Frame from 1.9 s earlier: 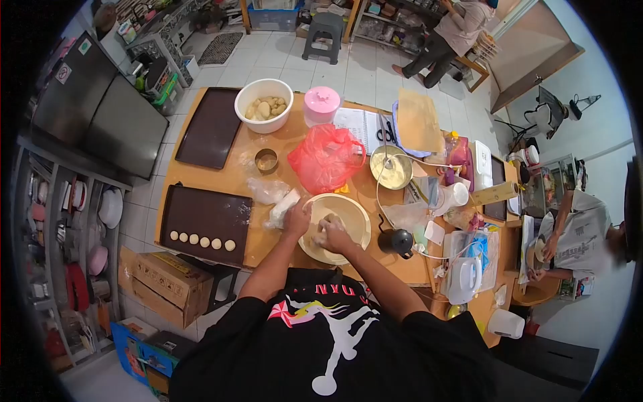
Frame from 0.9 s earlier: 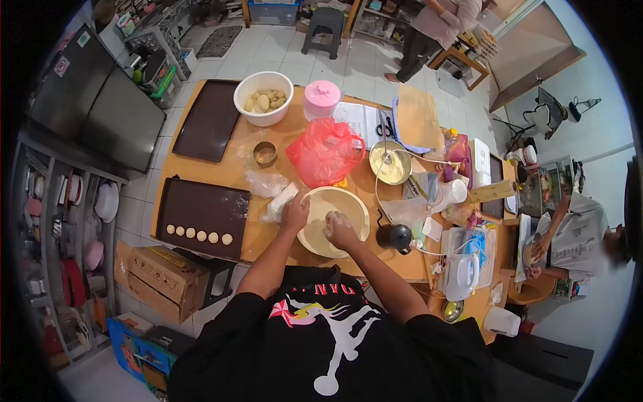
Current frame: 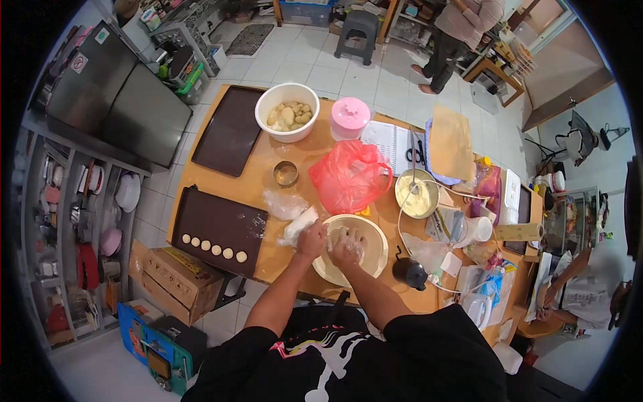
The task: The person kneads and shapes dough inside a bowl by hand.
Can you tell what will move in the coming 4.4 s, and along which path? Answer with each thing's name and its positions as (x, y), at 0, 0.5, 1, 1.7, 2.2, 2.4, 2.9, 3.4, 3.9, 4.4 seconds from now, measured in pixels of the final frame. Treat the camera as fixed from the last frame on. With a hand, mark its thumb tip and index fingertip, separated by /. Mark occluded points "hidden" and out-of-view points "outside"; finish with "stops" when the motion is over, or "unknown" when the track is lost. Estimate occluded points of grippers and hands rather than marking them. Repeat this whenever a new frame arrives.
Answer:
pale lump of dough: (348, 244) (356, 241) (348, 267) (342, 245) (349, 240) (353, 238) (338, 261) (334, 254) (333, 257) (334, 263)
right hand: (332, 239)/(343, 233) (348, 239)/(351, 237) (347, 273)/(348, 269) (346, 237)/(339, 240) (352, 243)/(354, 244) (356, 232)/(364, 228) (339, 267)/(343, 265) (328, 260)/(335, 258) (344, 259)/(338, 253) (336, 263)/(338, 254)

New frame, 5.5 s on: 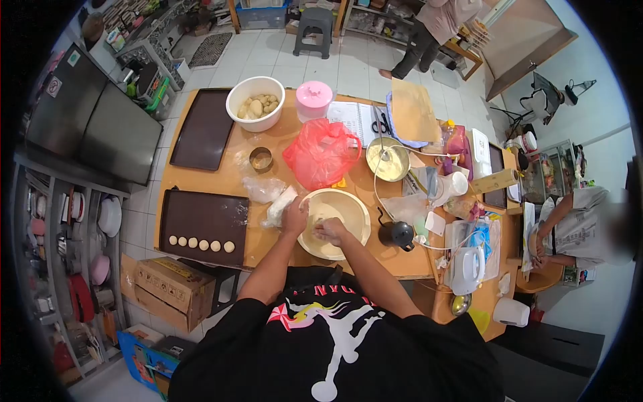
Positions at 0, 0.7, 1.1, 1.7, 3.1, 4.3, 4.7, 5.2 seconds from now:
pale lump of dough: (321, 227) (322, 225) (332, 243) (322, 225) stops
right hand: (317, 221)/(313, 222) (316, 226)/(318, 214) (341, 248)/(342, 244) (316, 225)/(322, 226) (320, 229)/(326, 228) (319, 228)/(324, 229) (316, 233)/(317, 230) (337, 228)/(333, 217)

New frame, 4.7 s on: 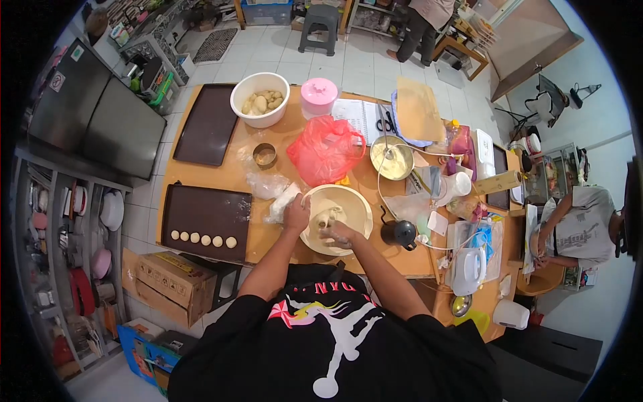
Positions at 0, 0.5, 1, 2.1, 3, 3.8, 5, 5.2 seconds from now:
pale lump of dough: (329, 221) (327, 221) (322, 212) (333, 212) (336, 231) (330, 215) (327, 239) (339, 226)
right hand: (319, 230)/(319, 227) (339, 225)/(336, 214) (332, 217)/(335, 213) (341, 209)/(348, 203) (327, 229)/(336, 222) (317, 212)/(327, 210) (319, 244)/(324, 238) (326, 223)/(333, 222)

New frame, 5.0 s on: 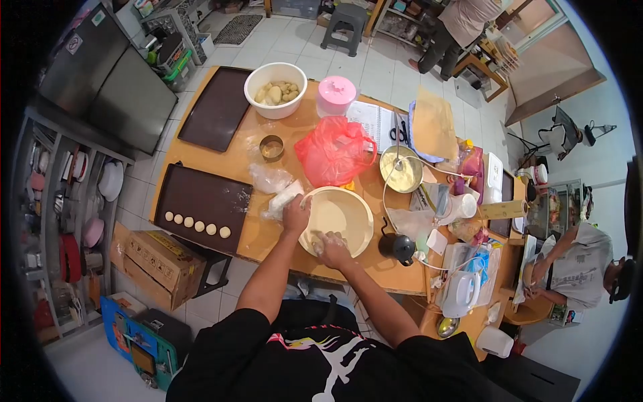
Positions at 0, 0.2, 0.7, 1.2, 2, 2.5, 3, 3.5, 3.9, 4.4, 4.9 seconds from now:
pale lump of dough: (323, 243) (338, 231) (332, 221) (343, 215) (350, 231) (344, 227) (337, 219) (347, 226) (332, 244) (332, 229) (338, 217)
right hand: (315, 247)/(321, 242) (325, 227)/(332, 227) (321, 211)/(330, 211) (353, 192)/(335, 198) (343, 227)/(347, 224) (336, 221)/(341, 221) (325, 209)/(334, 208) (341, 218)/(344, 219) (323, 241)/(329, 241) (322, 218)/(327, 221) (330, 205)/(332, 208)

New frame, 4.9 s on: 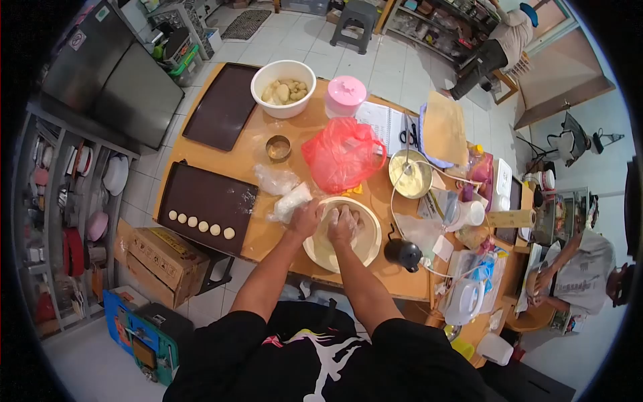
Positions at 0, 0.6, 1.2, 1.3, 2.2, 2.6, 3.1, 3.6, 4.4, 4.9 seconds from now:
pale lump of dough: (345, 221) (335, 238) (335, 234) (331, 233) (345, 220) (330, 241) (337, 244) (341, 224) (345, 258) (332, 242)
right hand: (337, 209)/(338, 212) (354, 231)/(353, 236) (323, 235)/(326, 229) (321, 234)/(326, 228) (340, 210)/(342, 209) (333, 226)/(336, 232) (324, 240)/(331, 239) (334, 213)/(340, 215) (345, 261)/(344, 259) (335, 243)/(340, 240)

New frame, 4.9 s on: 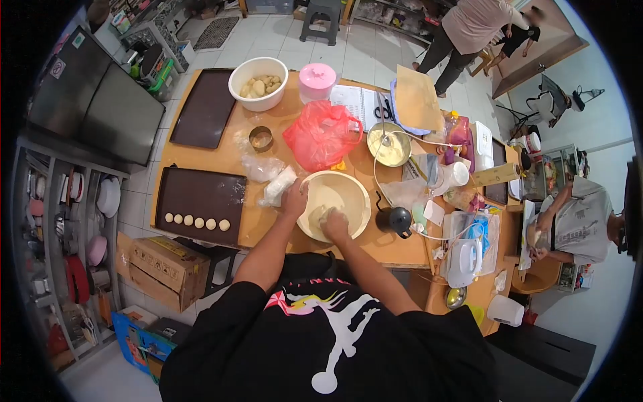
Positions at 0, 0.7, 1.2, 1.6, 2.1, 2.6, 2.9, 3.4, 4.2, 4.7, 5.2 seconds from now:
pale lump of dough: (323, 218) (332, 208) (329, 208) (333, 233) (321, 207) (321, 205) (321, 201) (323, 230) (323, 205) (324, 200) (319, 224)
right hand: (326, 219)/(331, 216) (337, 205)/(332, 204) (323, 211)/(327, 200) (334, 235)/(333, 233) (321, 207)/(324, 208) (342, 207)/(344, 204) (317, 197)/(318, 189) (335, 234)/(336, 232) (327, 203)/(320, 203) (326, 197)/(325, 192) (331, 229)/(331, 226)

